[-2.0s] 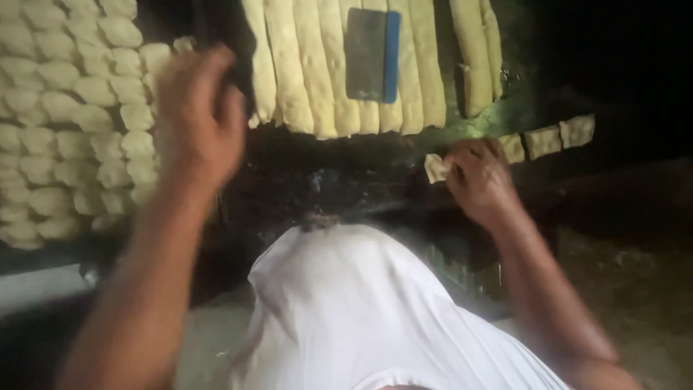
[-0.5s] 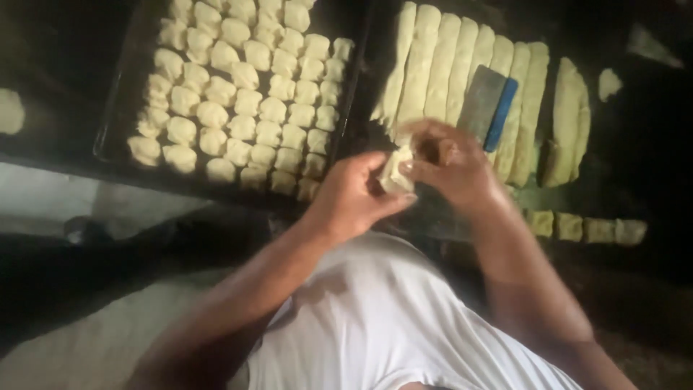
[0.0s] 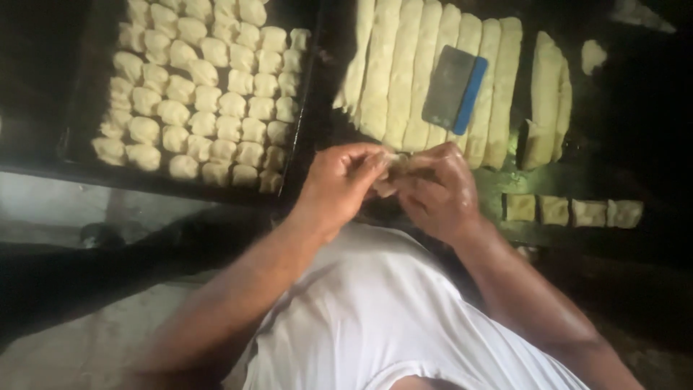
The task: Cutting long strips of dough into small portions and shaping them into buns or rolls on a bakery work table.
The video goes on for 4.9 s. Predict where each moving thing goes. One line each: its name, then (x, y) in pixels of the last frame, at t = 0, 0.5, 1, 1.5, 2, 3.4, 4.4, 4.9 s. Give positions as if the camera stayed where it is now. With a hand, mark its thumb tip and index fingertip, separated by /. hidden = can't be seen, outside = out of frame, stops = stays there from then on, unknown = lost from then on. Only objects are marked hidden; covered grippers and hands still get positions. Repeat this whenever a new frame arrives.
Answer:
small dough piece 1: (390, 170) (402, 175) (364, 160) (311, 93) (300, 13) (310, 18) stops
small dough piece 2: (520, 207) (520, 207) (520, 207) hidden hidden (370, 172) (383, 182) (346, 167)
left hand: (381, 162)/(390, 154) (393, 188)/(385, 175) (365, 170)/(375, 149) (295, 141)/(255, 81) (292, 33)/(297, 27) (374, 183)/(381, 171) (384, 197)/(385, 166) (344, 173)/(352, 156)
right hand: (396, 191)/(396, 176) (410, 170)/(407, 156) (387, 190)/(389, 172) (329, 86)/(329, 74) outside (388, 178)/(381, 153) (393, 177)/(392, 162) (359, 177)/(358, 155)

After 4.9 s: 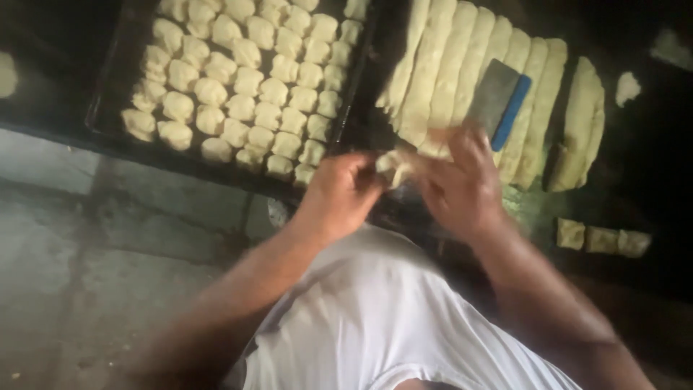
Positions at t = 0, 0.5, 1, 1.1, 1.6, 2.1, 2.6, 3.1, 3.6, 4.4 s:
small dough piece 2: (394, 167) outside outside outside outside outside outside outside hidden hidden
small dough piece 3: (571, 234) (571, 234) (571, 234) (571, 234) (571, 234) (471, 233) (395, 189) (439, 195) (433, 189) (405, 194)
left hand: (384, 172)/(392, 156) (332, 151)/(319, 97) (310, 154)/(313, 135) (317, 154)/(319, 135) (376, 183)/(386, 165) (450, 235)/(449, 198) (390, 183)/(396, 178) (432, 209)/(422, 185) (438, 197)/(444, 183) (310, 152)/(312, 121)
right hand: (400, 178)/(404, 156) outside unknown

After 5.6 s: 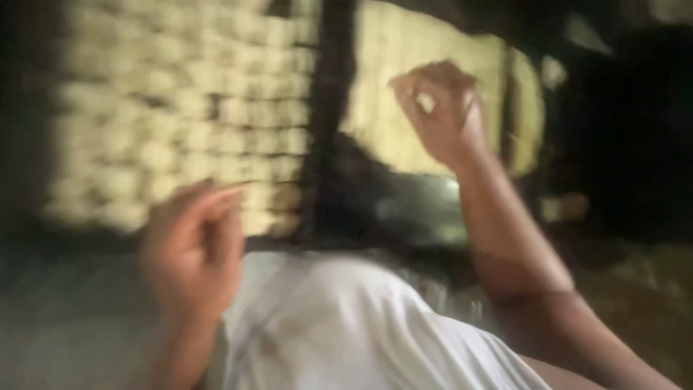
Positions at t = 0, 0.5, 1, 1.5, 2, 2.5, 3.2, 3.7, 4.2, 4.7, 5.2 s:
small dough piece 4: (552, 209) (572, 215) (464, 227) (431, 222) (459, 267) (352, 201) (378, 194) (347, 185) (326, 190) hidden hidden
torn dough scrap: hidden hidden hidden hidden (373, 214) (334, 168) stops
left hand: (234, 207)/(231, 193) (408, 219)/(413, 205) (462, 235)/(472, 218) (421, 226)/(421, 211) (358, 217)/(344, 225) (347, 212)/(331, 211) (381, 194)/(381, 180) (344, 184)/(344, 163) (331, 197)/(325, 166) (235, 218)/(221, 184) (224, 223)/(217, 200)
right hand: (405, 89)/(401, 84) (584, 216)/(591, 206) (468, 236)/(477, 214) (432, 215)/(426, 210) (453, 251)/(442, 239) (372, 197)/(364, 175) (396, 226)/(399, 229) (379, 218)/(375, 172) (336, 187)/(324, 167) (306, 4)/outside (300, 15)/outside

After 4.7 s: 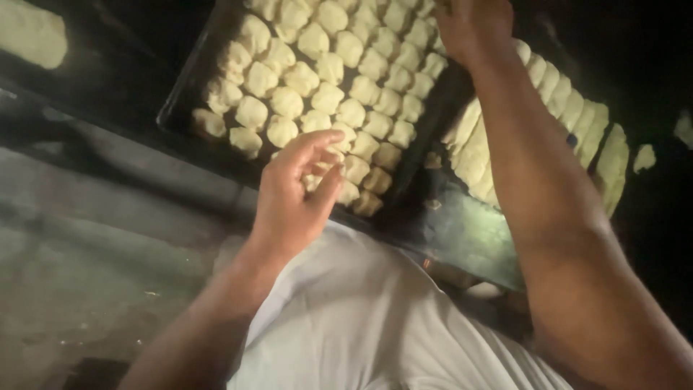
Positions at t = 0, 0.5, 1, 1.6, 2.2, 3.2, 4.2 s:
small dough piece 5: (636, 297) (636, 297) (636, 297) (623, 294) (483, 257) (464, 248) (457, 235)
left hand: (340, 169)/(342, 133) (333, 169)/(339, 145) (361, 181)/(366, 163) (456, 226)/(469, 217) (475, 258)/(483, 248) (423, 236)/(413, 237) (452, 237)/(458, 224)
right hand: (443, 6)/outside (433, 14)/outside (513, 48)/(517, 55) (640, 299)/(647, 291) (491, 256)/(497, 243) (499, 267)/(508, 259) (445, 261)/(464, 247)

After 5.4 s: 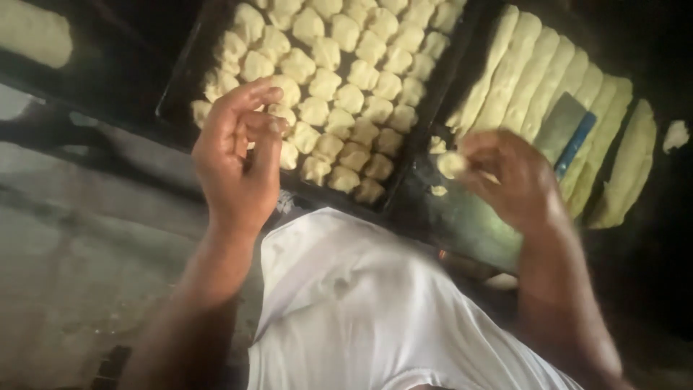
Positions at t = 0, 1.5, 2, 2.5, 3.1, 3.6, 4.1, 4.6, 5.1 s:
left hand: (274, 121)/(267, 89) (170, 202)/(168, 205) unknown

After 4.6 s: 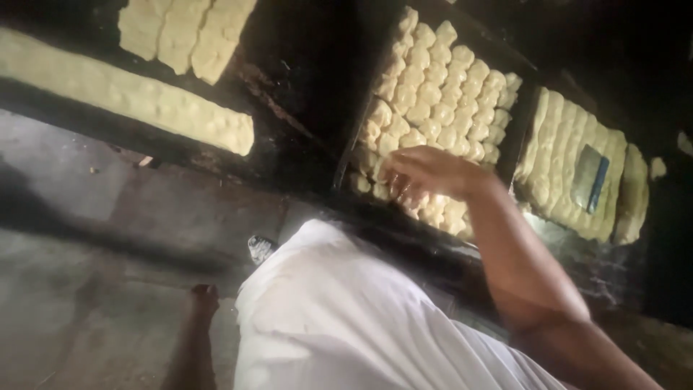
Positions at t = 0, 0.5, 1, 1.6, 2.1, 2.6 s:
right hand: (389, 152)/(387, 172) (367, 133)/(381, 88) (359, 160)/(353, 172) (441, 175)/(453, 199) (381, 60)/(394, 30) (468, 17)/(452, 19)

